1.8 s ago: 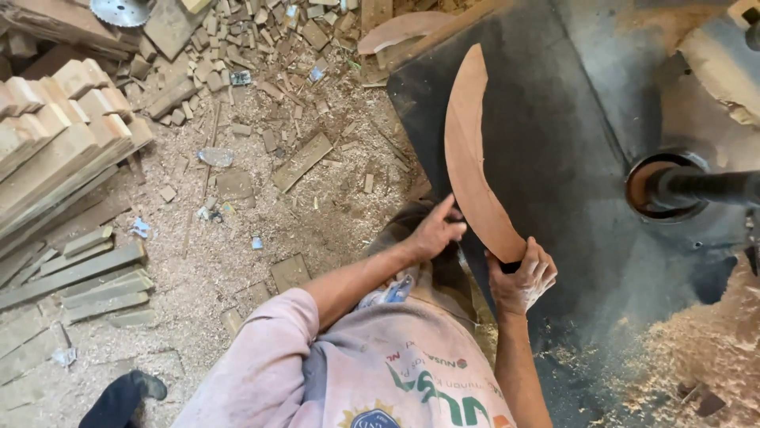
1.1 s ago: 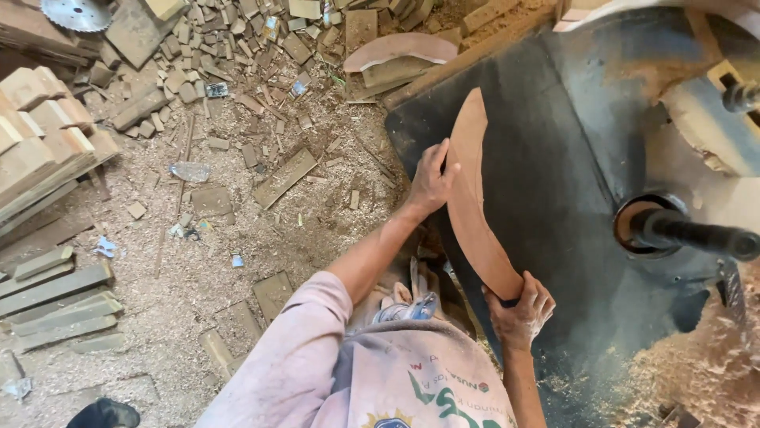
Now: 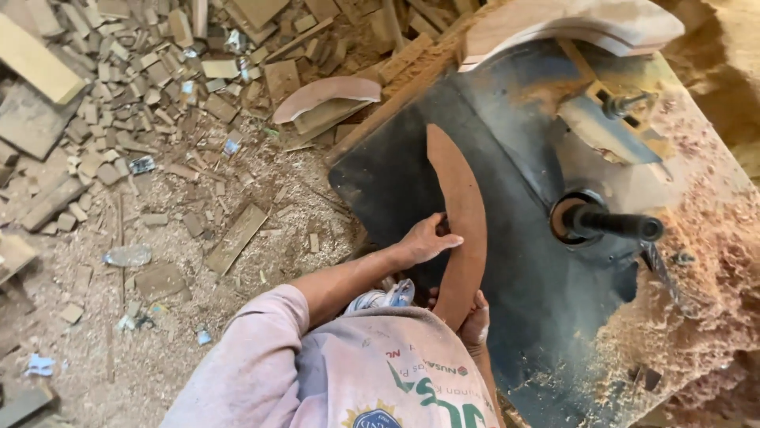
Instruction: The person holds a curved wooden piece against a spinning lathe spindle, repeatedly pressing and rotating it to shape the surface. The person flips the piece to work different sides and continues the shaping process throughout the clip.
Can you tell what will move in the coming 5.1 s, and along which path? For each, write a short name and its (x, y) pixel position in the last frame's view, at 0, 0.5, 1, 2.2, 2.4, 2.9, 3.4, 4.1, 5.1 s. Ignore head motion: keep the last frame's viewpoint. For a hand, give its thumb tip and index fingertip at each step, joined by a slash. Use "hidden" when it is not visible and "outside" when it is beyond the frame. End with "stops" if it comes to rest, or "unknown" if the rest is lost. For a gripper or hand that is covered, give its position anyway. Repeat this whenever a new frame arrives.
curved wooden piece: (468, 220) (469, 220) (479, 217) (483, 220) (483, 223) (504, 236) (502, 240) (506, 240) (509, 264)
left hand: (462, 238)/(455, 221) (446, 242)/(435, 239) (471, 176)/(472, 147) (431, 183)/(456, 145) (435, 183)/(456, 146) (455, 195)/(474, 159) (483, 317)/(510, 290) (466, 257)/(492, 241) (463, 232)/(461, 195)
right hand: (478, 289)/(440, 285) (473, 300)/(482, 301) (434, 290)/(480, 291) (451, 302)/(492, 300) (448, 315)/(486, 313) (477, 319)/(513, 322) (474, 320)/(516, 322) (479, 317)/(523, 316) (572, 359)/(598, 376)

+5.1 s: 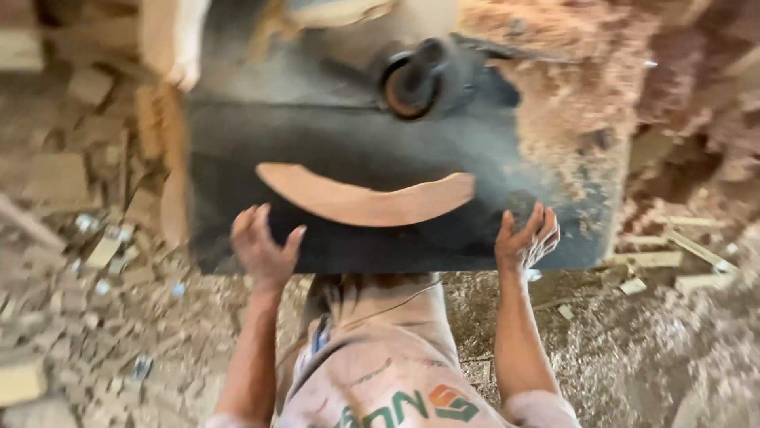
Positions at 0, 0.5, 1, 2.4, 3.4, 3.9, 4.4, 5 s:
curved wooden piece: (368, 207) (368, 207) (368, 207) (460, 149) (453, 130) (454, 125) (445, 120) (433, 114)
left hand: (304, 229)/(267, 207) (309, 204)/(263, 201) (433, 230)/(391, 221) (382, 110)/(354, 95) (366, 94)/(344, 78) (363, 92)/(341, 76) (354, 88)/(333, 74) (344, 83)/(322, 68)
right hand: (507, 211)/(537, 204) (608, 135)/(614, 132) (574, 87)/(579, 76) (523, 167)/(531, 123) (508, 142)/(523, 102) (506, 139)/(519, 100) (500, 134)/(513, 95) (486, 128)/(501, 90)

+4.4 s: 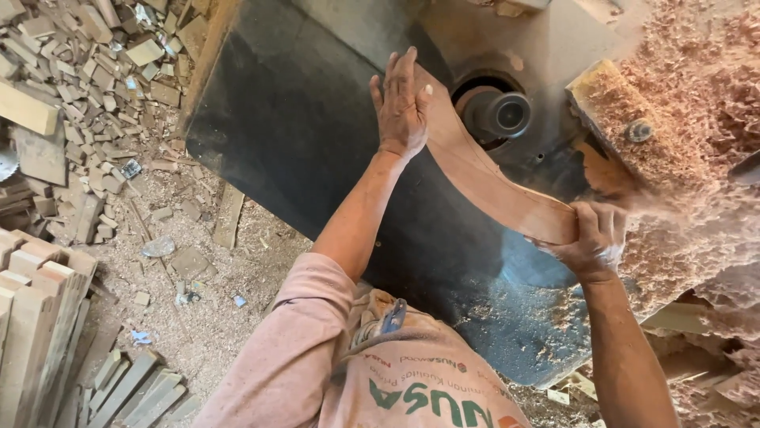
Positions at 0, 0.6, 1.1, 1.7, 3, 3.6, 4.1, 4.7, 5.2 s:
curved wooden piece: (486, 187) (478, 173) (470, 162) (461, 177) (490, 195) (484, 178) (478, 168) (468, 156) (462, 148)
left hand: (424, 85)/(413, 53) (416, 73)/(406, 39) (408, 60)/(399, 27) (405, 69)/(399, 34) (431, 94)/(424, 63) (425, 82)/(419, 51) (418, 72)/(411, 42) (407, 57)/(401, 27) (400, 46)/(395, 14)
right hand: (529, 237)/(574, 210) (520, 222)/(566, 197) (517, 204)/(559, 184) (496, 230)/(547, 200) (534, 247)/(580, 217) (531, 238)/(576, 205) (526, 227)/(570, 192) (515, 211)/(563, 182) (508, 201)/(555, 172)

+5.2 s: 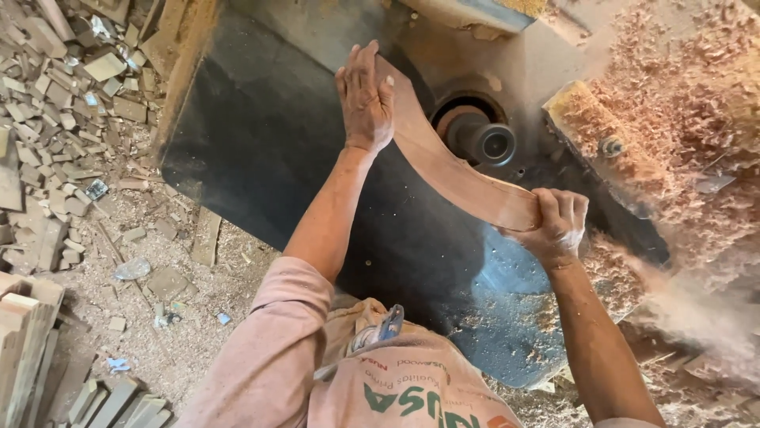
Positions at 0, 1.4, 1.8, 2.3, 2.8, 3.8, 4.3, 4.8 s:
curved wooden piece: (449, 176) (479, 219) (474, 209) (469, 203) (467, 197) (456, 182) (475, 226) (480, 223)
left hand: (383, 76)/(376, 47) (420, 127)/(411, 96) (417, 117)/(410, 89) (409, 110)/(403, 81) (405, 101)/(397, 73) (388, 83)/(382, 54) (424, 143)/(409, 109) (426, 133)/(414, 100)
right hand: (495, 222)/(537, 194) (524, 268)/(565, 235) (521, 258)/(563, 228) (518, 258)/(558, 224) (514, 249)/(555, 216) (502, 227)/(545, 201) (524, 276)/(559, 244) (525, 273)/(562, 240)

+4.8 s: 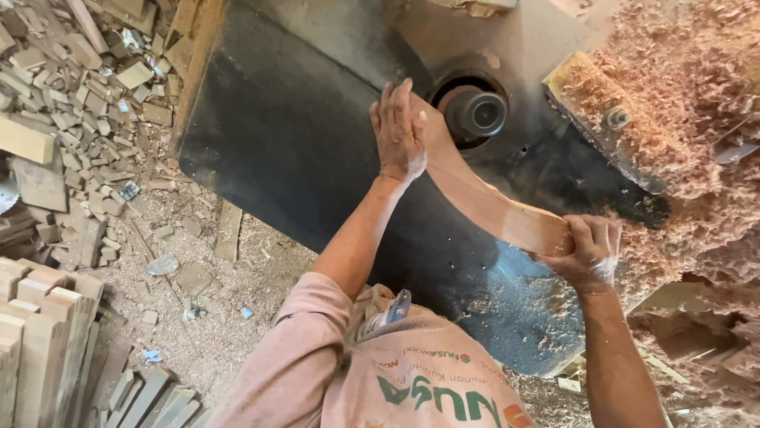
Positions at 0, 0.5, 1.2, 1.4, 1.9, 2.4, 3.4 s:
curved wooden piece: (479, 202) (477, 197) (473, 186) (471, 184) (470, 178) (465, 170) (455, 157)
left hand: (421, 112)/(407, 81) (417, 107)/(407, 79) (411, 97)/(403, 69) (410, 95)/(401, 66) (409, 87)/(398, 58) (404, 80)/(393, 52) (390, 65)/(380, 37)
right hand: (529, 253)/(566, 219) (528, 247)/(569, 215) (524, 240)/(566, 206) (523, 236)/(564, 203) (521, 230)/(564, 197) (520, 218)/(561, 189) (518, 198)/(553, 170)

